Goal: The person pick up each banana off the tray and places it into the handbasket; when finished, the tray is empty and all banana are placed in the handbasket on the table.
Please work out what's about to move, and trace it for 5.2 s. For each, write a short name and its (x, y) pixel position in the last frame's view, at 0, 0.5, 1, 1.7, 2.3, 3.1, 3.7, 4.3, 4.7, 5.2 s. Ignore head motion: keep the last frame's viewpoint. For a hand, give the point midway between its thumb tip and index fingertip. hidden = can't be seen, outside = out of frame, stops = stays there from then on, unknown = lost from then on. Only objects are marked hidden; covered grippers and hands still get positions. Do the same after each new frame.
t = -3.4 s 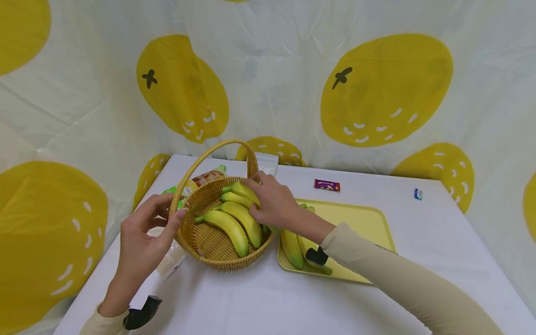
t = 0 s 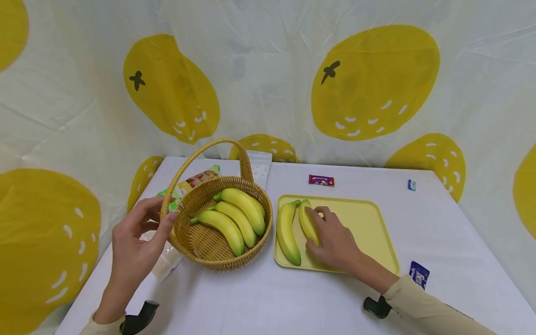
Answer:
yellow banana: (312, 234) (317, 229) (319, 228) (320, 228) (319, 218) (290, 207) (258, 204) (227, 211) (212, 226) (204, 235)
right hand: (314, 224) (320, 222) (321, 221) (323, 220) (321, 211) (290, 203) (262, 203) (231, 212) (216, 227) (207, 234)

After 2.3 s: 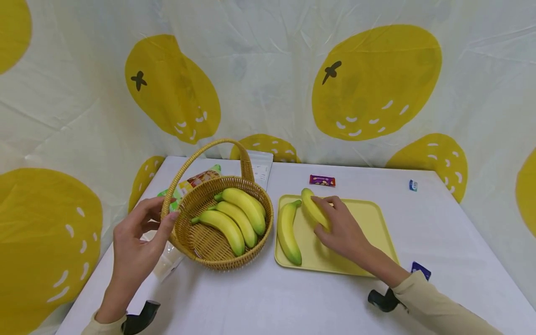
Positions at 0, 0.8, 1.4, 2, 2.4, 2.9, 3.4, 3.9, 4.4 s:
yellow banana: (320, 218) (290, 207) (258, 203) (227, 211) (212, 226) (205, 235) (203, 245) stops
right hand: (322, 212) (291, 203) (262, 203) (231, 212) (216, 227) (207, 234) (205, 231) (236, 211) (268, 202)

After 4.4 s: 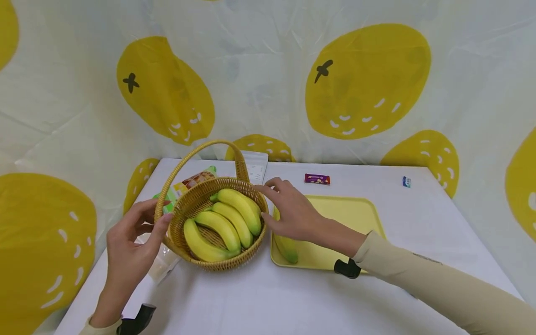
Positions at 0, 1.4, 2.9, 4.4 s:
yellow banana: (282, 239) (284, 231) (290, 224) (288, 204)
right hand: (263, 202) (283, 222) (292, 219) (292, 202)

